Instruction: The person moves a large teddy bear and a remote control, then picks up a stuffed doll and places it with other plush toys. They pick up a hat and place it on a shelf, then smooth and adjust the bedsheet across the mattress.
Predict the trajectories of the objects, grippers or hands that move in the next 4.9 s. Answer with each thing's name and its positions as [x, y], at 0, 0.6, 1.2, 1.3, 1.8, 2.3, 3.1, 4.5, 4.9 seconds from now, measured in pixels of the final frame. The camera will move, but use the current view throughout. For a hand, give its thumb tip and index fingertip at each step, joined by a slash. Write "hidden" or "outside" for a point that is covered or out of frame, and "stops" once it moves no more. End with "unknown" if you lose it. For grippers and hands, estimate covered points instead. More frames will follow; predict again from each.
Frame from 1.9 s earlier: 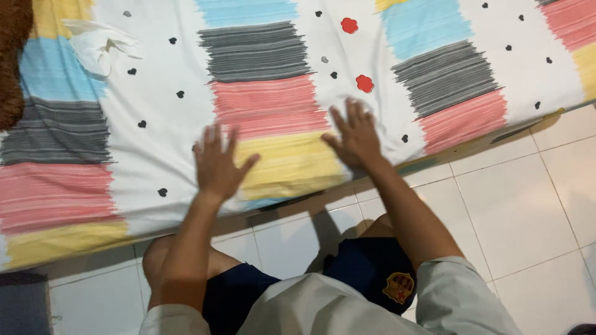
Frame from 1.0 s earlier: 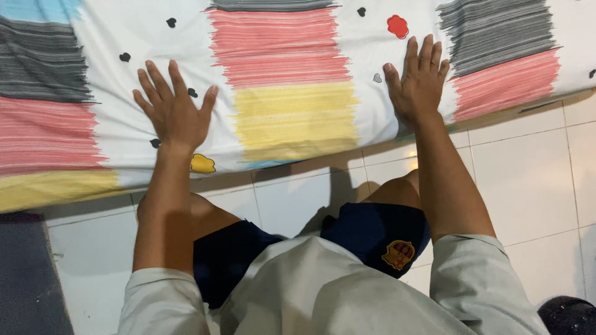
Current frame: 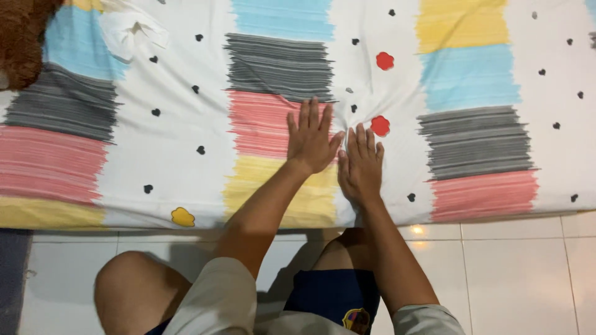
crumpled white tissue: [130, 33] [130, 33] [130, 33] [130, 33] [130, 33] [130, 33] [130, 33] [147, 104] [128, 108]
colorful patterned bedsheet: [298, 84] [247, 68] [102, 66] [65, 69] outside [72, 45] [1, 38] [96, 65] [96, 65]
left hand: [343, 136]/[329, 107] [278, 119]/[264, 88] [24, 124]/outside outside outside outside outside [97, 96]/[100, 97] [107, 112]/[100, 100]
right hand: [340, 153]/[349, 130] [339, 142]/[349, 118] [258, 123]/[290, 112] [223, 123]/[254, 108] [127, 122]/[146, 97] [123, 115]/[138, 88] [124, 108]/[147, 83] [123, 115]/[124, 82] [121, 121]/[120, 96]

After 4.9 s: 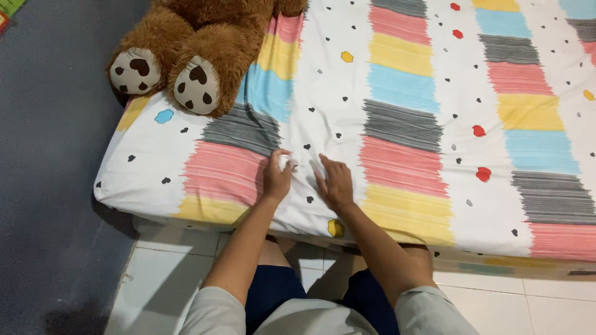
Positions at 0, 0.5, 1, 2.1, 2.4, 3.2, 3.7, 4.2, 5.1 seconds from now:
crumpled white tissue: [287, 164] [316, 176] [316, 169] [325, 181] [327, 184] [307, 184] [315, 180] stops
left hand: [293, 165]/[291, 156] [319, 179]/[318, 171] [303, 164]/[305, 168] [330, 173]/[323, 164] [322, 178]/[318, 161] [298, 189]/[298, 160] [277, 181]/[263, 161] [262, 179]/[242, 160] [261, 176]/[241, 158]
right hand: [314, 173]/[319, 154] [327, 179]/[325, 169] [332, 170]/[333, 176] [323, 187]/[326, 161] [361, 174]/[360, 163] [304, 209]/[300, 185] [331, 194]/[325, 175] [313, 201]/[314, 173] [317, 189]/[307, 181]

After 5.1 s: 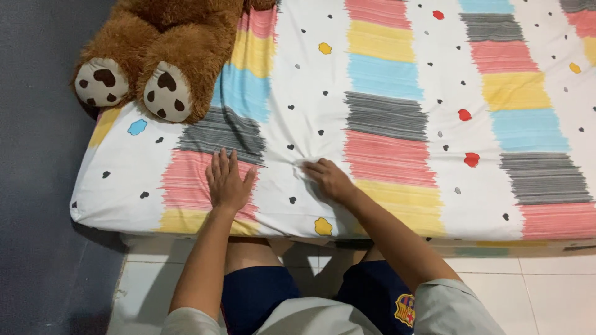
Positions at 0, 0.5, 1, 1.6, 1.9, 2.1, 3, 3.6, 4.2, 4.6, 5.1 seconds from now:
crumpled white tissue: [306, 167] [435, 135] [399, 114] [361, 60] [298, 63] [276, 71] [317, 80] [262, 72] [345, 47] [282, 67] [337, 62]
colorful patterned bedsheet: [386, 116] [391, 110] [376, 99] [388, 115] [387, 109] [377, 94] [385, 109] [378, 96] [396, 116] [390, 107] [389, 119]
left hand: [255, 170]/[234, 154] [263, 161]/[237, 145] [280, 136]/[253, 122] [285, 128]/[261, 112] [288, 130]/[264, 112] [288, 131]/[264, 115] [288, 128]/[265, 111] [288, 131]/[266, 114] [287, 127]/[263, 107] [289, 126]/[265, 107] [287, 130]/[263, 112]
right hand: [313, 179]/[301, 172] [415, 144]/[425, 135] [382, 116]/[386, 100] [348, 62]/[351, 50] [301, 60]/[296, 51] [268, 78]/[256, 73] [317, 86]/[312, 78] [259, 78]/[250, 78] [344, 47]/[343, 35] [270, 66]/[259, 62] [328, 77]/[323, 69]

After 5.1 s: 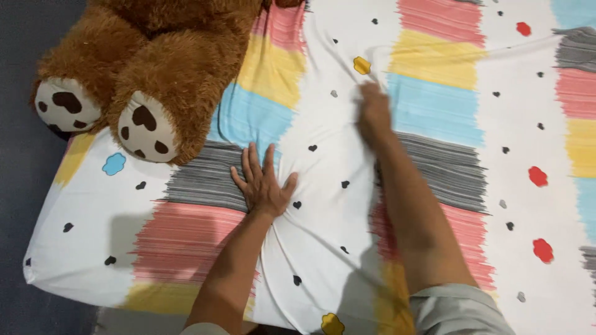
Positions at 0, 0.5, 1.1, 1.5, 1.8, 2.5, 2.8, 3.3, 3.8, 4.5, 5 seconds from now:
crumpled white tissue: [377, 86] [476, 142] [422, 181] [488, 260] [492, 265] [508, 308] [496, 327] [492, 312] outside [402, 260] [420, 231]
colorful patterned bedsheet: [432, 172] [417, 174] [418, 174] [425, 197] [429, 195] [440, 225] [445, 221] [432, 208] [451, 227] [444, 224] [444, 184]
left hand: [296, 175]/[270, 146] [294, 177]/[271, 149] [282, 173]/[264, 151] [243, 208]/[228, 191] [185, 208]/[163, 202] [173, 244]/[165, 247] [185, 307]/[179, 283] [181, 292]/[177, 282] outside/[306, 333] [341, 324]/[329, 279] [417, 208]/[392, 173]
right hand: [362, 101]/[357, 90] [482, 150]/[482, 132] [408, 177]/[420, 172] [460, 249]/[499, 251] [474, 258]/[504, 264] [497, 302]/[508, 306] [472, 326]/[488, 307] [478, 309]/[483, 304] outside/[360, 327] [390, 252]/[400, 244] [411, 227]/[416, 219]

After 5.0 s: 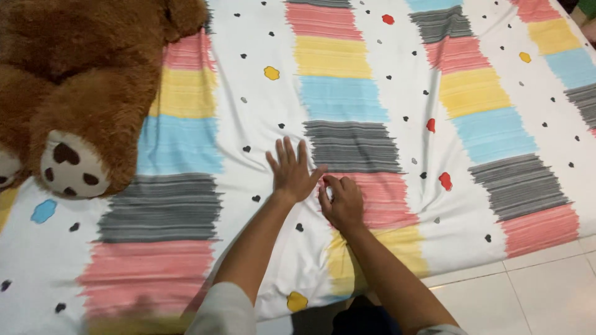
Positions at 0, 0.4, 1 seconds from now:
left hand: [324, 170]/[300, 144] [326, 113]/[302, 92] [245, 97]/[214, 82]

